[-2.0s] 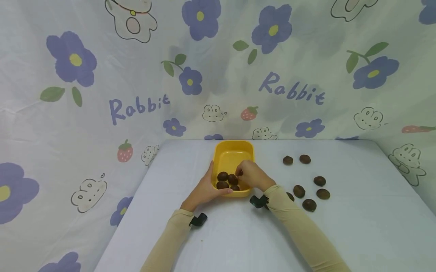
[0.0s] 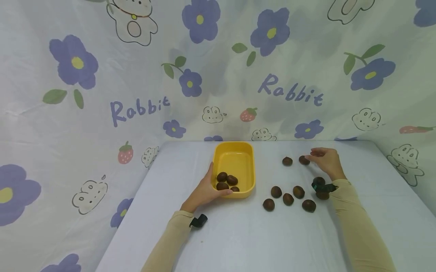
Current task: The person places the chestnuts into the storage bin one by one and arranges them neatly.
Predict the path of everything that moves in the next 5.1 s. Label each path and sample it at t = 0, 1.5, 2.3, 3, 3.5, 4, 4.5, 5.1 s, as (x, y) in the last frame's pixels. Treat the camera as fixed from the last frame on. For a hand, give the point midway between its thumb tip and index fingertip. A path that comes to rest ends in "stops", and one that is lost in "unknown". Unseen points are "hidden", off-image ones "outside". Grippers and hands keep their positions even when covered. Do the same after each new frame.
brown chestnut: (304, 160) (304, 159) (290, 151) (263, 151) (246, 166) (242, 175) (240, 178) (239, 183)
right hand: (304, 153) (299, 161) (286, 152) (258, 152) (241, 167) (235, 177) (233, 181) (231, 185)

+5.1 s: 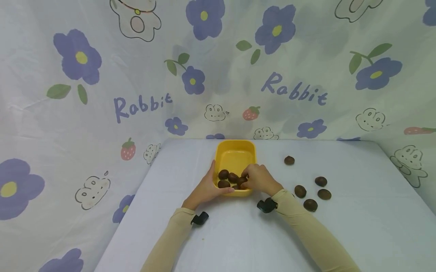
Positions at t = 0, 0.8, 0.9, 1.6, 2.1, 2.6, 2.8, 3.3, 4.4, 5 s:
brown chestnut: (290, 160) (290, 160) (290, 160) (290, 160) (290, 160) (289, 161) (289, 161) (289, 160) (281, 157) (262, 156)
right hand: (234, 184) (241, 173) (247, 169) (290, 150) (287, 153) (284, 158) (284, 159) (283, 160) (275, 157) (256, 158)

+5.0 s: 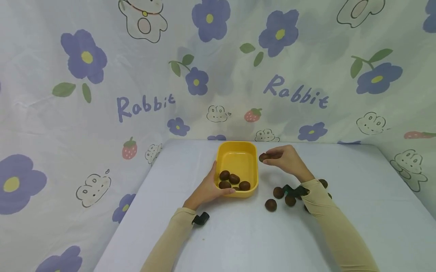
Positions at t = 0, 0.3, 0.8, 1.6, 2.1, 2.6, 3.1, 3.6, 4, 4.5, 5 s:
brown chestnut: (264, 157) (256, 159) (248, 165) (245, 172) (245, 176) stops
right hand: (258, 159) (251, 160) (242, 167) (238, 174) (239, 177) (238, 179) (245, 168) (292, 156) (310, 163) (318, 170) (318, 180)

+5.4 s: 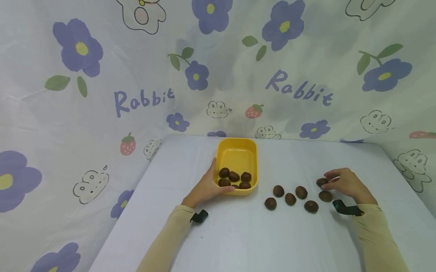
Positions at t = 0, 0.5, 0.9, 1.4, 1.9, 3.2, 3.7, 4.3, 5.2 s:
brown chestnut: (322, 182) (321, 181) (319, 179) (313, 172) (294, 158) (238, 146) (228, 152) (226, 160) (226, 165)
right hand: (319, 184) (318, 183) (316, 182) (309, 175) (290, 160) (232, 147) (221, 153) (219, 162) (220, 164)

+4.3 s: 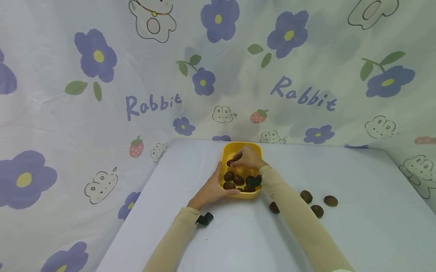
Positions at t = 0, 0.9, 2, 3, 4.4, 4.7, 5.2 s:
brown chestnut: (330, 201) (330, 201) (330, 201) (330, 201) (329, 197) (323, 190) (301, 172)
right hand: (224, 165) (225, 167) (306, 157) (329, 197) (325, 200) (320, 192) (299, 174)

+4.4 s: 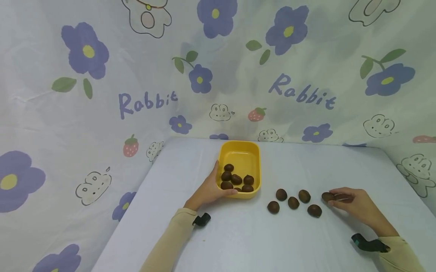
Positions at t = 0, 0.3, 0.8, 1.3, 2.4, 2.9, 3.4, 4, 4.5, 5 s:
brown chestnut: (328, 197) (322, 190) (300, 172) (273, 157) (241, 148) (233, 149) (232, 154) (231, 160) stops
right hand: (323, 200) (319, 192) (298, 173) (269, 158) (234, 148) (226, 149) (225, 154) (225, 160) (225, 162) (237, 148)

